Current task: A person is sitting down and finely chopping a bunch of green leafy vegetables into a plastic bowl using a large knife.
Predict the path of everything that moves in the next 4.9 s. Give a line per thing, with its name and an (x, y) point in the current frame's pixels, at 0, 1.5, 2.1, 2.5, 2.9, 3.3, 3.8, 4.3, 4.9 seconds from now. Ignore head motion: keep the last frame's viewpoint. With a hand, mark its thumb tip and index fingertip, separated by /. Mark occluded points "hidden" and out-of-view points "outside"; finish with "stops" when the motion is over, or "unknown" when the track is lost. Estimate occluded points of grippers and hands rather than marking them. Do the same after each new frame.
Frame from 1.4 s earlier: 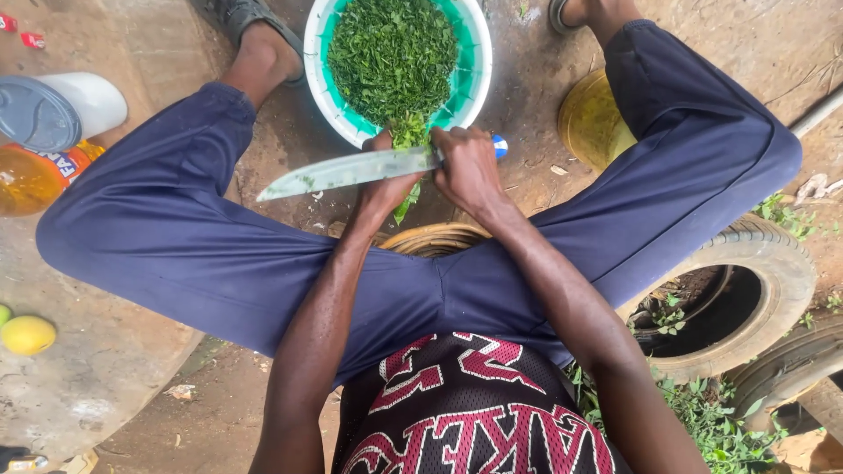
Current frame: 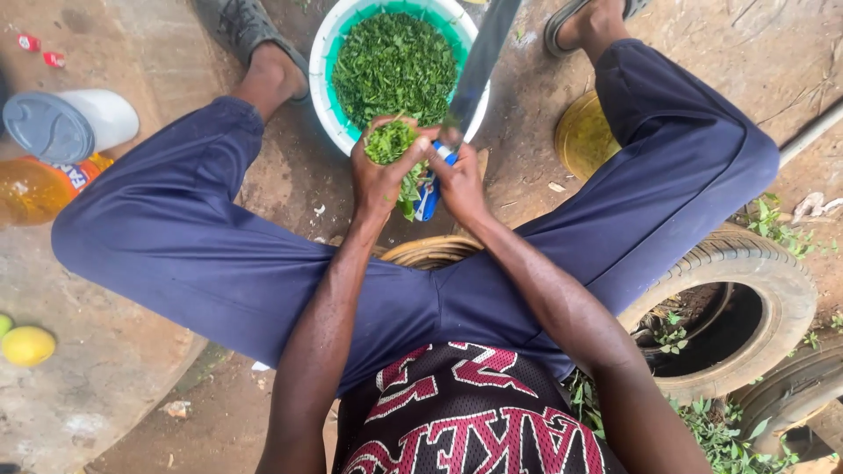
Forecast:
large knife with blue handle: (468, 95) (384, 178) (393, 173) (402, 136) (384, 193) (386, 191) (427, 146) (408, 162) (390, 189)
bunch of leafy greens: (394, 149) (398, 144) (412, 147) (407, 163) (402, 152) (411, 157) (396, 166) (404, 159) (406, 156)
left hand: (427, 140)/(408, 120) (416, 153)/(399, 121) (425, 173)/(414, 137) (418, 175)/(408, 145) (421, 165)/(414, 120) (436, 170)/(430, 128) (417, 171)/(411, 155) (418, 171)/(420, 131) (424, 172)/(420, 132)
right hand: (421, 139)/(419, 129) (444, 173)/(440, 152) (453, 162)/(441, 143) (464, 154)/(454, 135) (445, 179)/(433, 166) (451, 176)/(440, 165) (488, 154)/(478, 144) (471, 164)/(463, 153) (452, 182)/(445, 178)

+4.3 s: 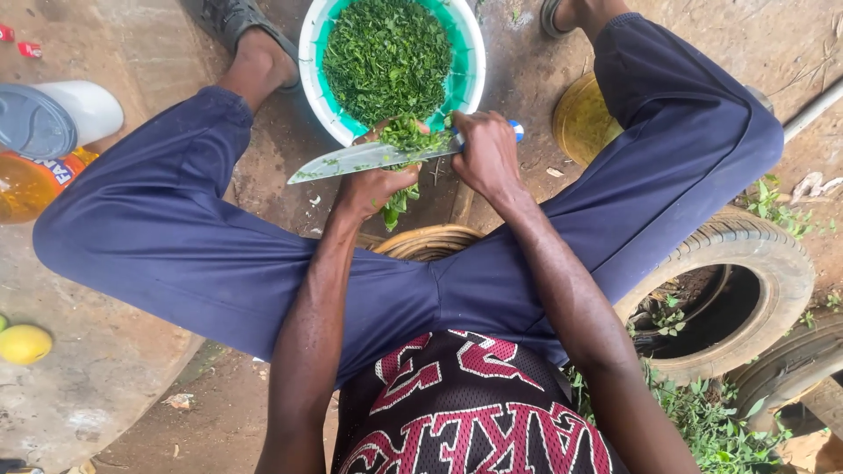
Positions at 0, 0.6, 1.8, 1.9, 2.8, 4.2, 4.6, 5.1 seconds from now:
large knife with blue handle: (406, 150) (388, 179) (432, 125) (415, 104) (389, 104) (425, 133) (411, 152) (393, 171)
bunch of leafy greens: (402, 147) (404, 145) (383, 141) (385, 136) (381, 135) (407, 144) (404, 135) (409, 144)
left hand: (417, 160)/(418, 118) (423, 161)/(418, 119) (402, 141)/(391, 106) (402, 134)/(392, 103) (416, 131)/(391, 106) (429, 158)/(413, 145) (427, 158)/(394, 124) (434, 160)/(428, 123)
right hand: (470, 151)/(462, 141) (452, 171)/(444, 166) (476, 158)/(480, 152) (436, 162)/(439, 155) (430, 165)/(422, 129) (481, 141)/(465, 122) (471, 161)/(461, 144) (457, 158)/(438, 144)

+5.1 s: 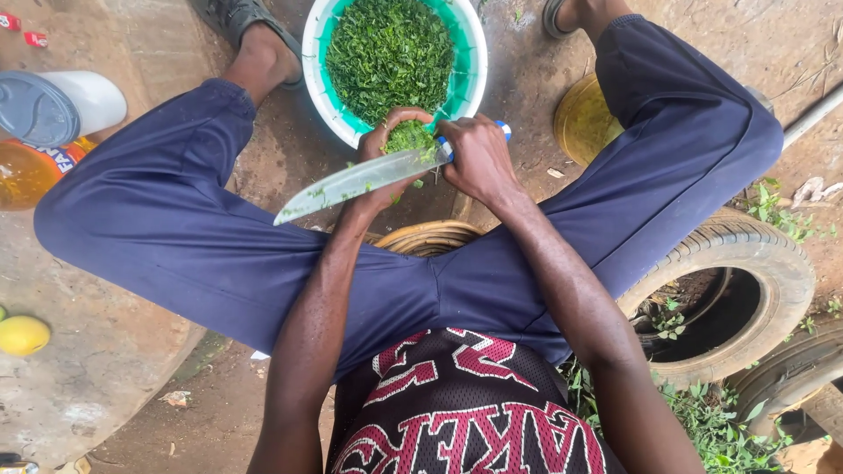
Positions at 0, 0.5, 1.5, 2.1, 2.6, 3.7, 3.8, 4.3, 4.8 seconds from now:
large knife with blue handle: (394, 167) (430, 129) (441, 130) (392, 174) (422, 159) (413, 92) (427, 82) (460, 82) (473, 81)
bunch of leafy greens: (410, 140) (401, 147) (395, 149) (402, 143) (410, 147) (379, 122) (373, 119) (385, 127) (393, 125)
left hand: (434, 156)/(429, 118) (424, 154)/(425, 107) (414, 169)/(414, 156) (424, 171)/(418, 104) (410, 173)/(393, 121) (403, 121)/(387, 96) (404, 112)/(381, 92) (430, 120)/(431, 114) (447, 140)/(380, 78)
right hand: (458, 155)/(439, 141) (484, 137)/(479, 126) (490, 144)/(492, 134) (454, 170)/(441, 153) (475, 159)/(469, 145) (412, 160)/(417, 151) (399, 155)/(411, 135) (406, 143)/(409, 129) (415, 154)/(420, 164)

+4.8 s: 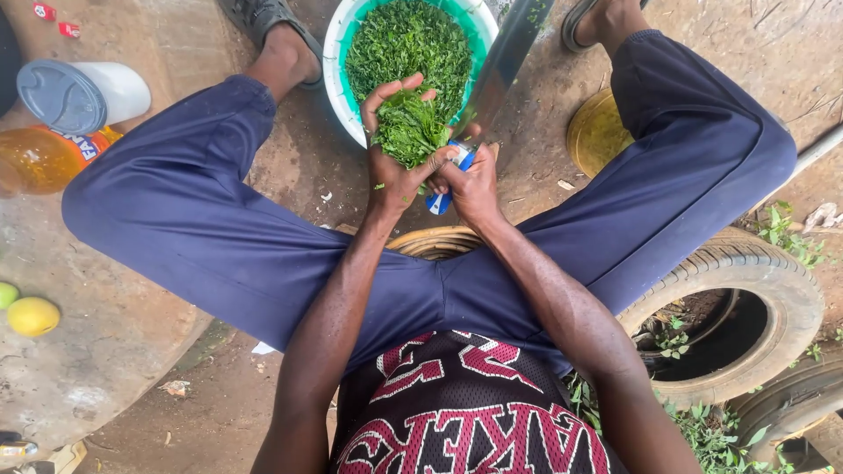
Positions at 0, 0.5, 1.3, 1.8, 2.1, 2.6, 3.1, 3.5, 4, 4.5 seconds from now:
large knife with blue handle: (490, 90) (436, 98) (437, 78) (461, 81) (468, 112) (475, 100) (396, 183) (408, 151) (390, 159) (403, 147)
bunch of leafy greens: (410, 129) (365, 135) (402, 133) (410, 132) (411, 138) (400, 139) (416, 139) (415, 134) (414, 137) (428, 147)
left hand: (462, 146)/(399, 82) (381, 114)/(361, 106) (437, 135)/(420, 123) (439, 147)/(420, 109) (446, 166)/(434, 111) (436, 137)/(434, 103) (444, 150)/(438, 118) (434, 158)/(433, 115) (423, 155)/(426, 107) (440, 165)/(446, 109)
right hand: (429, 159)/(433, 169) (398, 186)/(413, 159) (426, 152)/(441, 131) (422, 156)/(435, 136) (431, 161)/(440, 156) (447, 167)/(452, 163) (450, 165)/(453, 160) (466, 161)/(463, 149) (450, 173)/(448, 161) (464, 164)/(463, 151)

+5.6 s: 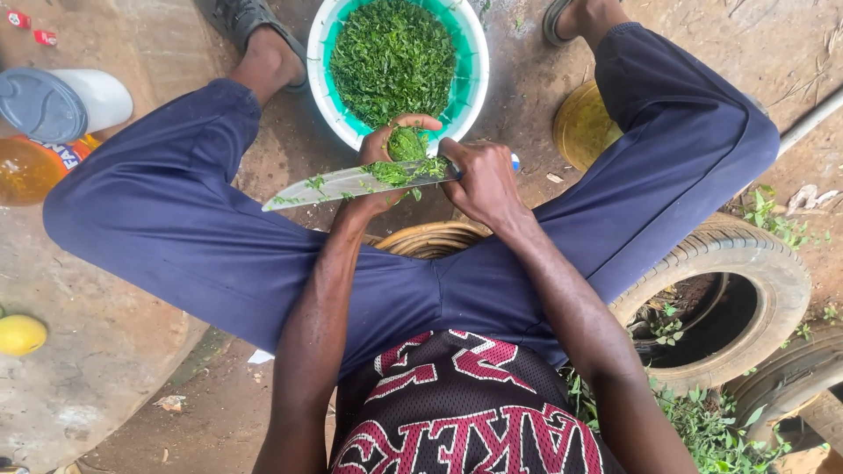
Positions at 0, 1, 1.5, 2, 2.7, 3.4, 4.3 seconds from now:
large knife with blue handle: (391, 176) (387, 167) (412, 161) (426, 144) (393, 184) (431, 137) (442, 86)
left hand: (434, 174)/(437, 125) (416, 157)/(402, 117) (425, 171)/(409, 124) (427, 163)/(414, 124) (426, 174)/(414, 120) (418, 151)/(401, 124) (426, 133)/(413, 115)
right hand: (452, 175)/(450, 167) (444, 178)/(442, 164) (466, 172)/(463, 164) (476, 170)/(479, 164) (445, 175)/(446, 168) (470, 172)/(473, 168) (414, 149)/(426, 149)

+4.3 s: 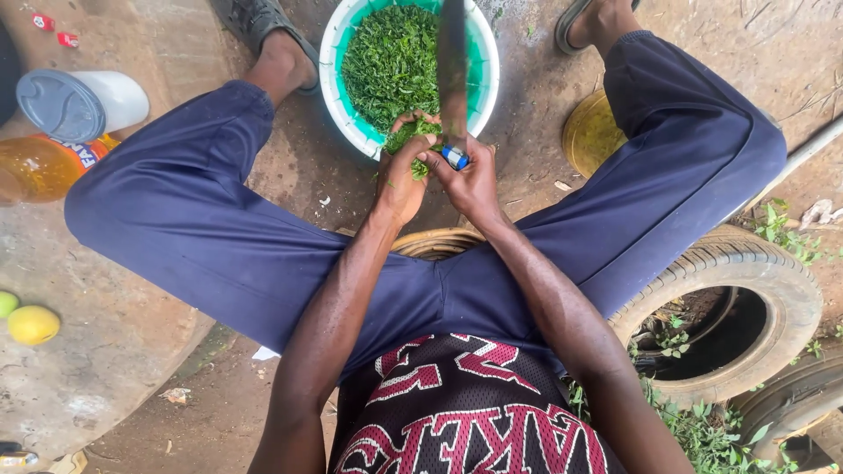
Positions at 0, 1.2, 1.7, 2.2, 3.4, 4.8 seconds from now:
large knife with blue handle: (453, 90) (402, 181) (406, 179) (437, 135) (405, 165) (411, 159)
left hand: (435, 137)/(423, 118) (436, 161)/(405, 118) (445, 159)/(440, 111) (436, 160)/(433, 128) (435, 156)/(446, 115) (428, 153)/(423, 130)
right hand: (423, 152)/(435, 153) (463, 169)/(464, 153) (470, 171)/(462, 163) (488, 160)/(490, 153) (458, 176)/(451, 162) (465, 180)/(463, 168)

